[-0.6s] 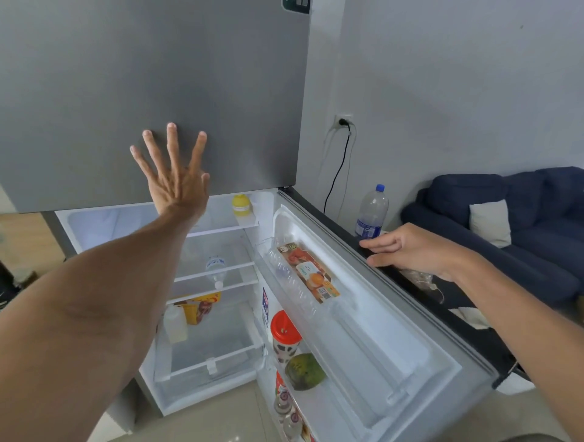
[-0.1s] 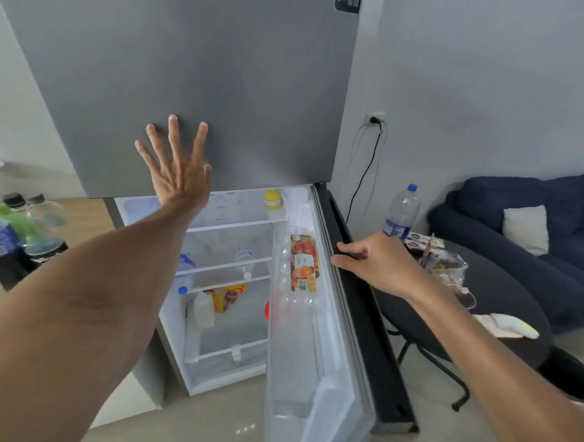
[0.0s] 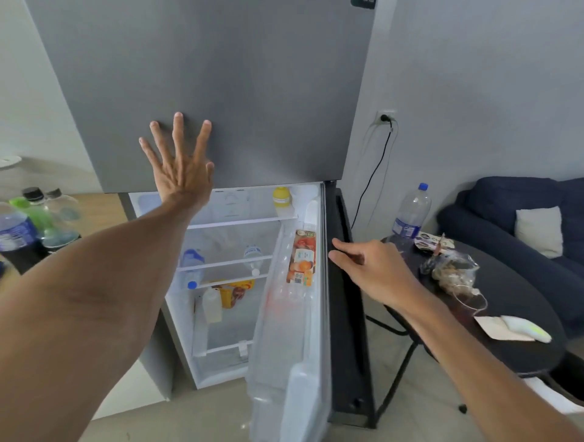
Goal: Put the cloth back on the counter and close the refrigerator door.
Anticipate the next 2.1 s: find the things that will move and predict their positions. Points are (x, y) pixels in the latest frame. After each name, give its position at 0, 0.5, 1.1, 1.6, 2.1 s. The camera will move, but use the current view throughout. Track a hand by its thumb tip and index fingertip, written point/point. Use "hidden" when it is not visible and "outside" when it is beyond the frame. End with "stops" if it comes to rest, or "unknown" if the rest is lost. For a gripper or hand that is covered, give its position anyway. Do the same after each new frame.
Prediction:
gray lower refrigerator door: (310, 328) (239, 322) (225, 284) (225, 278) (225, 278)
left hand: (208, 162)/(202, 121) (157, 159)/(169, 125) (139, 154)/(147, 122) (148, 158)/(147, 126) (188, 235)/(166, 200)
right hand: (333, 253)/(333, 239) (252, 261)/(248, 241) (197, 237)/(203, 203) (192, 241)/(203, 198) (193, 243)/(201, 200)

